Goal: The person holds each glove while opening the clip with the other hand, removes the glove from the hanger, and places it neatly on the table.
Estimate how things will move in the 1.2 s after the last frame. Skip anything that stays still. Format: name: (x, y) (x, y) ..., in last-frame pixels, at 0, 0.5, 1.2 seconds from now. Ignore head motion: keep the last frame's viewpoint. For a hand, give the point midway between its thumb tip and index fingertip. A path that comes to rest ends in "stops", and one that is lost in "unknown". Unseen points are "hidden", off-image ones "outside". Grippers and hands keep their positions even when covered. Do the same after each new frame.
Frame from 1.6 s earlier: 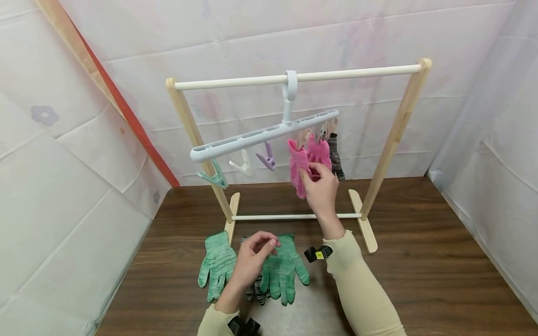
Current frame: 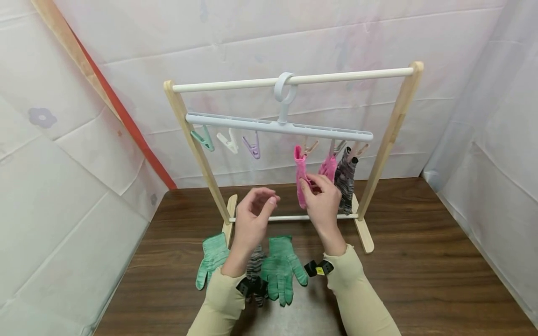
left hand: (268, 197) (277, 173) (302, 148)

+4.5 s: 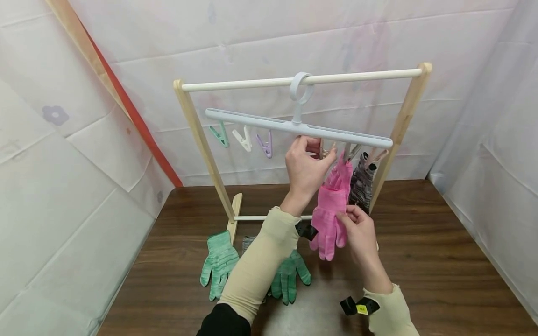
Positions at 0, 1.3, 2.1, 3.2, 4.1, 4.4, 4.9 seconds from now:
pink glove: (330, 221) (316, 259) (313, 269) (321, 271) stops
pink glove: (341, 175) (341, 175) (341, 175) (341, 175) (341, 175) (341, 175) (343, 189)
right hand: (331, 213) (316, 243) (310, 252) (320, 249) (342, 213) (339, 202) (336, 184)

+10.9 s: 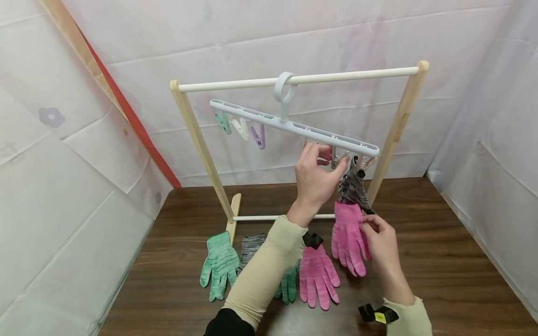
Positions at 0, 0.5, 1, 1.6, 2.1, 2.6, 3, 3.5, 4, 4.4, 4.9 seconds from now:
pink glove: (350, 237) (351, 246) (352, 255) (352, 264) stops
black and grey striped glove: (352, 185) (352, 185) (352, 185) (352, 185) (352, 185) (352, 185) (352, 185) (352, 185) (343, 198) stops
right hand: (354, 224) (351, 229) (352, 238) (349, 245) (354, 245) (357, 236) (363, 222) (355, 208) (347, 196) stops

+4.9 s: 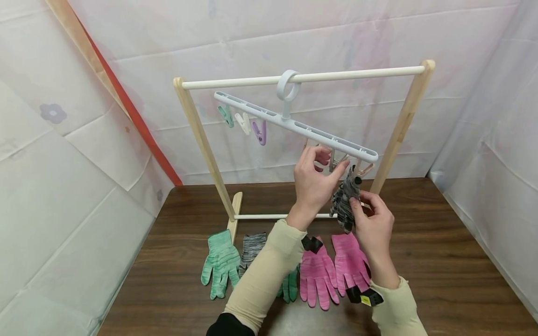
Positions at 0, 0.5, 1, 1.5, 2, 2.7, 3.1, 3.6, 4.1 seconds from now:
black and grey striped glove: (346, 199) (345, 207) (343, 216) (342, 219) (343, 220) (343, 223) (346, 222) (355, 225) (368, 229)
left hand: (334, 158) (346, 168) (354, 172) stops
right hand: (349, 196) (345, 198) (341, 200) (340, 203) (341, 203) (343, 206) (348, 210) (355, 213) (370, 215)

